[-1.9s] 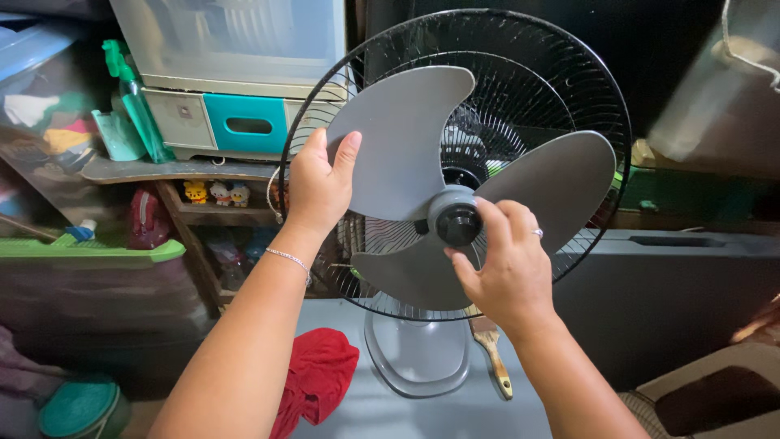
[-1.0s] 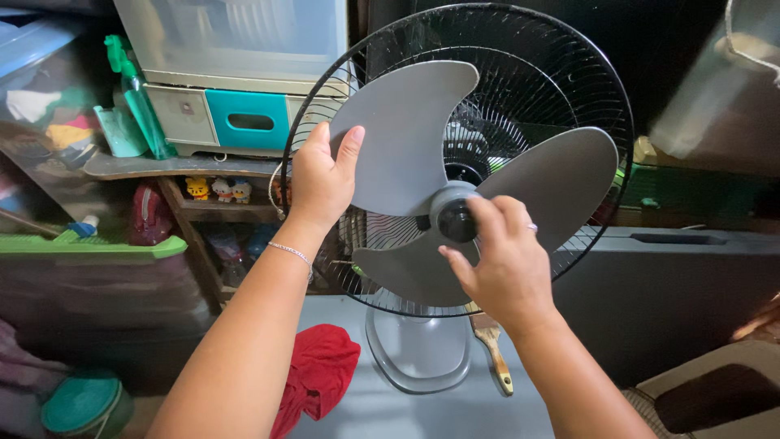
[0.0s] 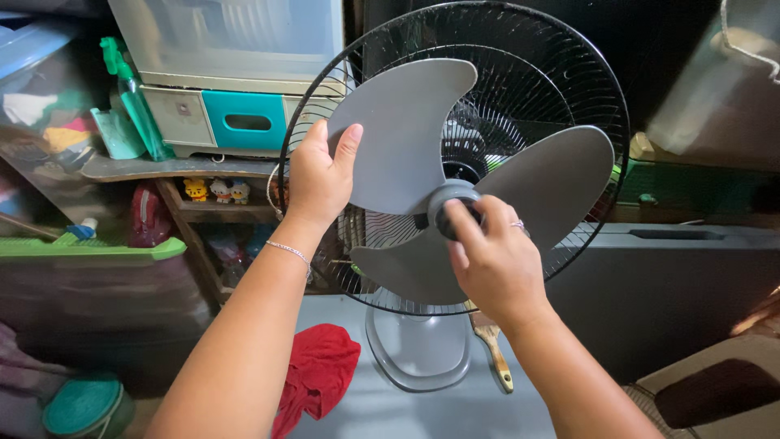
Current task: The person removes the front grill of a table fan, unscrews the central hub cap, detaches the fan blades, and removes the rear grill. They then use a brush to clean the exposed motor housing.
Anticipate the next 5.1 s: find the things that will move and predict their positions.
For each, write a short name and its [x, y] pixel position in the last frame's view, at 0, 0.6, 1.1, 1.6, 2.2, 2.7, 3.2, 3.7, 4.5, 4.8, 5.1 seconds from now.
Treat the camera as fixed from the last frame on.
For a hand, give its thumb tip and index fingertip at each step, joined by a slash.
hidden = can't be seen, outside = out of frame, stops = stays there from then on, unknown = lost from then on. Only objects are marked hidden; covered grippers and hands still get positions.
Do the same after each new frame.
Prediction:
right hand: [448, 246]/[452, 205] [445, 247]/[475, 211] [450, 252]/[472, 212] [447, 253]/[470, 205] [437, 234]/[482, 228] [446, 244]/[471, 218] [444, 246]/[481, 212] [443, 251]/[478, 208] [449, 249]/[444, 207] [447, 253]/[459, 201] [438, 248]/[472, 200]

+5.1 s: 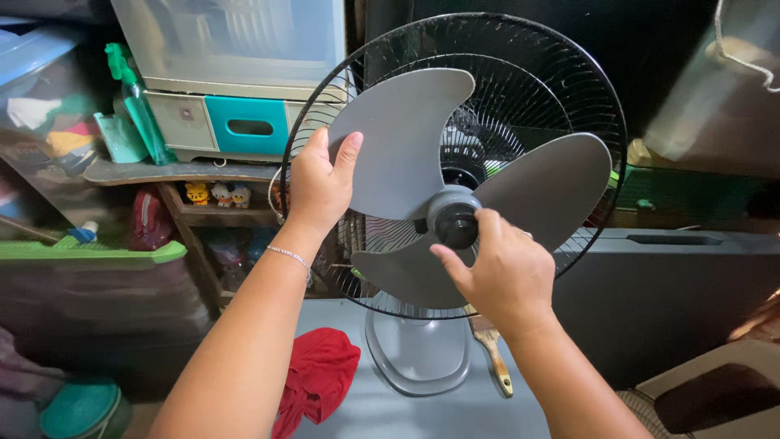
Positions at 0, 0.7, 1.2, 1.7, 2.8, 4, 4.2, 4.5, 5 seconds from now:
black hub cap: [457, 227] [458, 228] [458, 225] [455, 227] [485, 377] stops
left hand: [359, 136]/[345, 147] [359, 138]/[347, 146] [360, 135]/[348, 145] [359, 136]/[347, 147] [389, 304]/[354, 264] [382, 246]/[315, 207] [374, 227]/[305, 188] [356, 204]/[327, 180] [351, 198]/[331, 182]
right hand: [439, 252]/[473, 204] [436, 236]/[480, 233] [451, 256]/[453, 214] [442, 250]/[450, 213] [445, 423]/[431, 375] [494, 279]/[519, 255] [491, 259]/[506, 239] [485, 248]/[487, 236] [476, 239]/[485, 223]

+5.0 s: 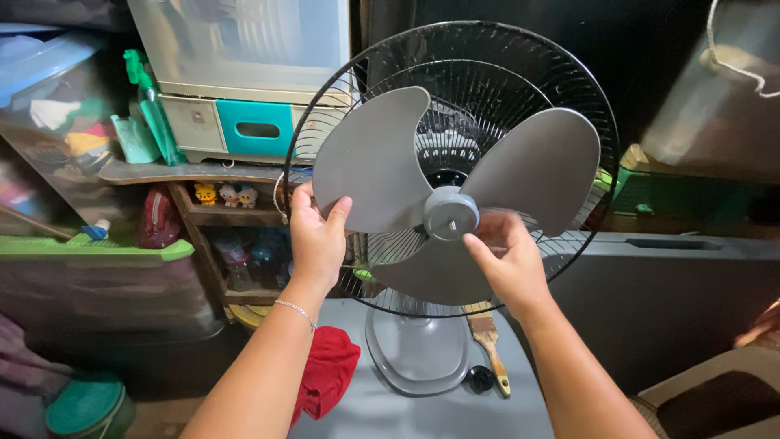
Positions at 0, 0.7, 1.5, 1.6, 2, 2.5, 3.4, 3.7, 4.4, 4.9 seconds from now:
left hand: [347, 198]/[329, 182] [438, 229]/[432, 213] [406, 191]/[388, 187] [419, 112]/[399, 69] [453, 39]/[437, 27] [444, 23]/[423, 38] [402, 52]/[430, 39] [401, 53]/[429, 41] [399, 55]/[430, 42] [401, 49]/[429, 36]
right hand: [468, 239]/[477, 224] [452, 228]/[459, 215] [447, 237]/[462, 221] [445, 239]/[461, 220] [444, 237]/[460, 220] [444, 237]/[457, 222] [449, 238]/[460, 227] [451, 238]/[461, 227] [448, 244]/[461, 235] [452, 232]/[462, 222]

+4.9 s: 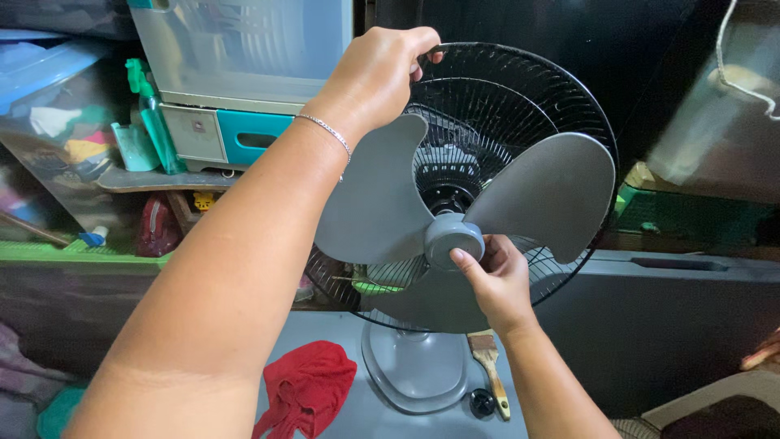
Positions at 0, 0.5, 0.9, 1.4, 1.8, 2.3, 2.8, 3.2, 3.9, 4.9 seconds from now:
gray three-blade fan propeller: [453, 241] [456, 250] [457, 257] [502, 276] [550, 282] [564, 312] [485, 342] [393, 351] [338, 327] [352, 315]
red cloth: [308, 387] [308, 387] [308, 387] [308, 387] [308, 387] [308, 387] [308, 387] [308, 387] [308, 387] [327, 373]
left hand: [404, 68]/[432, 56] [402, 66]/[432, 58] [399, 68]/[431, 61] [411, 61]/[427, 25] [402, 132]/[394, 96] [414, 254]/[414, 234] [350, 277]/[352, 260] [276, 317]/[277, 304] [224, 334]/[245, 311] [318, 395]/[304, 367]
right hand: [455, 253]/[465, 242] [456, 257]/[466, 245] [452, 267]/[465, 254] [492, 284]/[504, 271] [535, 287]/[544, 273] [534, 309]/[536, 293] [521, 332]/[503, 329] [478, 333]/[449, 348] [430, 325]/[424, 327] [437, 330]/[431, 322]

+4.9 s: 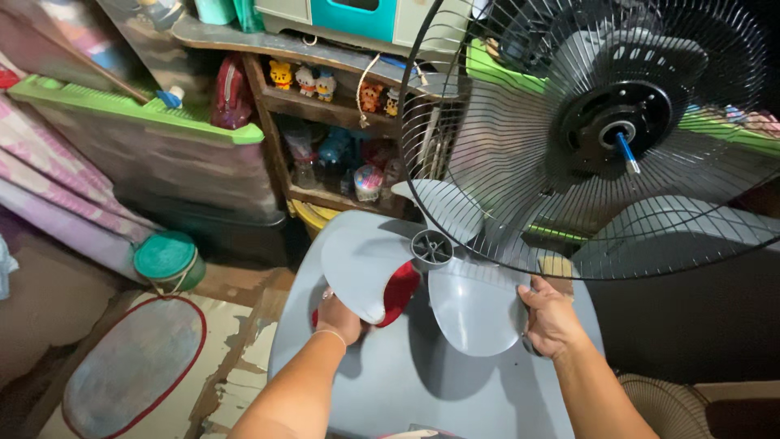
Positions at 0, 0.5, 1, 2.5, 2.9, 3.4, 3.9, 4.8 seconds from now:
gray three-blade fan propeller: [431, 249] [418, 249] [398, 271] [373, 304] [374, 312] [364, 321] stops
red cloth: [388, 296] [311, 262] [312, 224] [518, 369] [538, 386] stops
black grill lock nut: [618, 130] [618, 130] [618, 130] [618, 130] [618, 130] [618, 130] [618, 130] [612, 145]
left hand: [376, 315]/[364, 283] [309, 251]/[309, 244] [288, 189]/[289, 176] [403, 370]/[425, 309] [428, 331]/[424, 269] [450, 227]/[436, 203] [431, 152]/[395, 117] [412, 134]/[427, 131]
right hand: [520, 284]/[513, 271] [509, 281]/[505, 269] [483, 292]/[490, 277] [530, 347]/[515, 330] [544, 340]/[536, 312] [604, 289]/[607, 255] [621, 228]/[670, 167] [576, 190]/[663, 138]

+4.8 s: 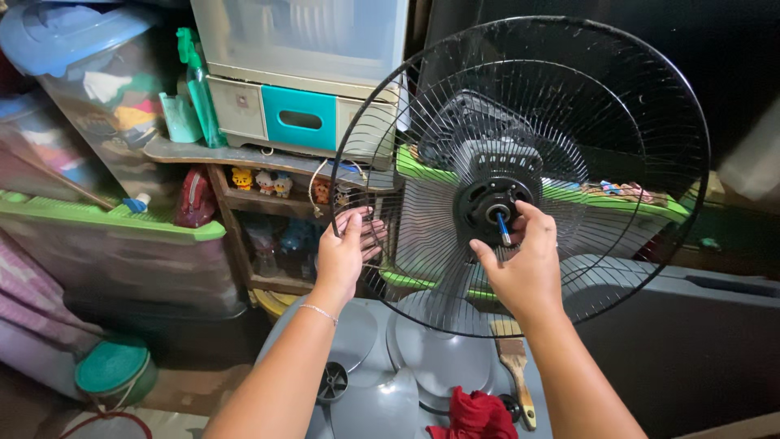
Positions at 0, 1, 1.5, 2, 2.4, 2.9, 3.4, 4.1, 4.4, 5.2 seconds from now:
right hand: [475, 245]/[520, 205] [493, 232]/[513, 195] [471, 220]/[514, 189] [487, 228]/[513, 191] [481, 233]/[517, 195] [470, 207]/[507, 189] [490, 233]/[474, 203] [482, 232]/[483, 198] [483, 233]/[520, 197] [498, 238]/[498, 200]

